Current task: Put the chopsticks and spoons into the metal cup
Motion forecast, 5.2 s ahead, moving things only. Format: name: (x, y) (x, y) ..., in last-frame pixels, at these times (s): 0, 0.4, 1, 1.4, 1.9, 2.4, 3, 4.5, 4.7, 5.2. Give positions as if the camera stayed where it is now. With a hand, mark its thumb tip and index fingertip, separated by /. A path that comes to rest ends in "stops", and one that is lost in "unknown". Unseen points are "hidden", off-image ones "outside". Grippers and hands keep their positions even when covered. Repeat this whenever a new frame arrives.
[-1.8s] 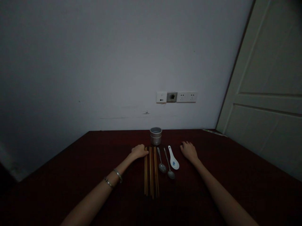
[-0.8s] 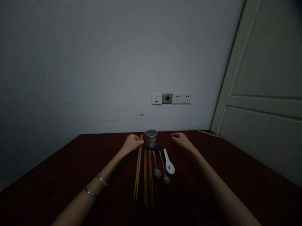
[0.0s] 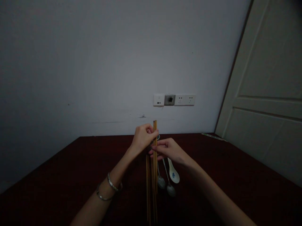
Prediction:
pair of wooden chopsticks: (155, 157) (155, 154) (154, 156) (153, 154) (153, 152) (155, 158) (154, 157) (146, 143) (147, 121) (152, 115)
left hand: (157, 130)/(153, 135) (157, 130)/(156, 130) (158, 133)/(159, 134) (158, 134)/(160, 135) (159, 135)/(162, 135) (162, 139)/(165, 140) (161, 140)/(163, 141) (147, 121)/(147, 122) (149, 105)/(149, 106) (155, 101)/(154, 102)
right hand: (151, 147)/(150, 150) (154, 148)/(149, 148) (152, 151)/(148, 150) (168, 132)/(164, 127) (158, 130)/(156, 124) (159, 133)/(156, 130) (160, 133)/(156, 126) (181, 148)/(182, 148) stops

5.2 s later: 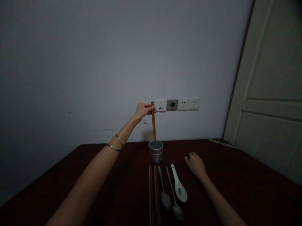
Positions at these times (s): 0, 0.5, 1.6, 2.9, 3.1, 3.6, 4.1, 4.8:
pair of wooden chopsticks: (154, 123) (154, 135) (154, 138) stops
left hand: (156, 107)/(155, 109) (156, 120)/(155, 121) (156, 127)/(155, 127) (155, 127)/(154, 126) (155, 127)/(154, 126) (155, 127)/(152, 123) (139, 146)/(140, 142) (150, 174)/(148, 173)

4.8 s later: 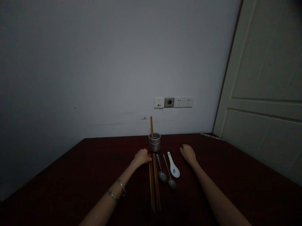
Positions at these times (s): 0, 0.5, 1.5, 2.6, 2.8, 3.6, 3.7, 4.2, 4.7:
pair of wooden chopsticks: (151, 182) (152, 183) (149, 160) (157, 148) (158, 148) (160, 150) (160, 151) stops
left hand: (150, 160)/(148, 160) (152, 161)/(150, 160) (148, 137)/(146, 140) (158, 128)/(157, 124) (159, 130)/(158, 128) (162, 136)/(162, 133) (163, 136)/(162, 134) (164, 138)/(164, 136) (164, 138)/(165, 139)
right hand: (182, 148)/(182, 148) (182, 148)/(182, 148) (163, 134)/(160, 132) (155, 143)/(151, 144) (155, 145)/(152, 146) (162, 129)/(159, 122) (162, 129)/(159, 123) (163, 128)/(160, 126) (162, 128)/(160, 126)

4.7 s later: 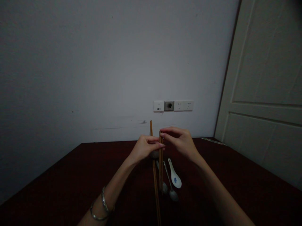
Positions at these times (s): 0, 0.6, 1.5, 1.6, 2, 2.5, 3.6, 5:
pair of wooden chopsticks: (161, 161) (157, 160) (154, 157) (154, 156) (152, 156) (157, 123) (154, 135) (153, 135)
left hand: (165, 146)/(166, 146) (161, 143)/(163, 142) (156, 138)/(156, 137) (156, 138)/(156, 137) (155, 140)/(154, 131) (134, 143)/(134, 143) (137, 149)/(136, 150) (137, 148)/(136, 150)
right hand: (162, 134)/(160, 132) (164, 132)/(162, 127) (152, 150)/(153, 152) (152, 150)/(153, 152) (151, 151)/(153, 152) (156, 119)/(157, 120) (153, 132)/(154, 134) (154, 136)/(154, 135)

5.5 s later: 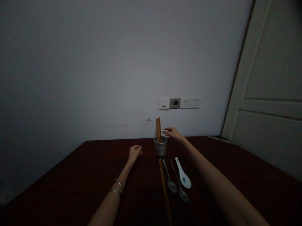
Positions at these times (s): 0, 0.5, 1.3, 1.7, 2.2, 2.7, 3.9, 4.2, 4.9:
pair of wooden chopsticks: (165, 190) (165, 190) (165, 190) (165, 190) (165, 190) (165, 190) (163, 190) (163, 178) (170, 169)
left hand: (142, 146)/(142, 149) (142, 146)/(142, 148) (143, 155)/(142, 158) (162, 169)/(158, 172) (165, 171)/(161, 170) unknown
right hand: (163, 131)/(164, 130) (187, 159)/(187, 153) (189, 160)/(189, 155) (190, 161)/(189, 156) (191, 161)/(190, 156) (191, 162)/(190, 157) (191, 162)/(190, 158) (193, 158)/(192, 153) (161, 158)/(159, 155)

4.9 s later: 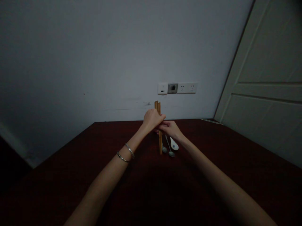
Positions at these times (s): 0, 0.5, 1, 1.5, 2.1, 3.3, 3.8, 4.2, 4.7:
pair of wooden chopsticks: (160, 129) (162, 125) (160, 124) (161, 126) (163, 126) (160, 123) (162, 113) (163, 98) (160, 110)
left hand: (162, 115)/(158, 117) (164, 110)/(163, 109) (164, 113)/(164, 114) (166, 115)/(166, 114) (167, 114)/(167, 113) (164, 111)/(164, 113) (152, 106)/(153, 108) (143, 126)/(145, 128) (142, 126)/(144, 129)
right hand: (156, 127)/(155, 126) (159, 126)/(156, 124) (160, 128)/(157, 123) (163, 106)/(160, 100) (163, 104)/(161, 101) (158, 124)/(158, 127) (160, 112)/(160, 115) (161, 97)/(162, 99) (159, 109)/(160, 110)

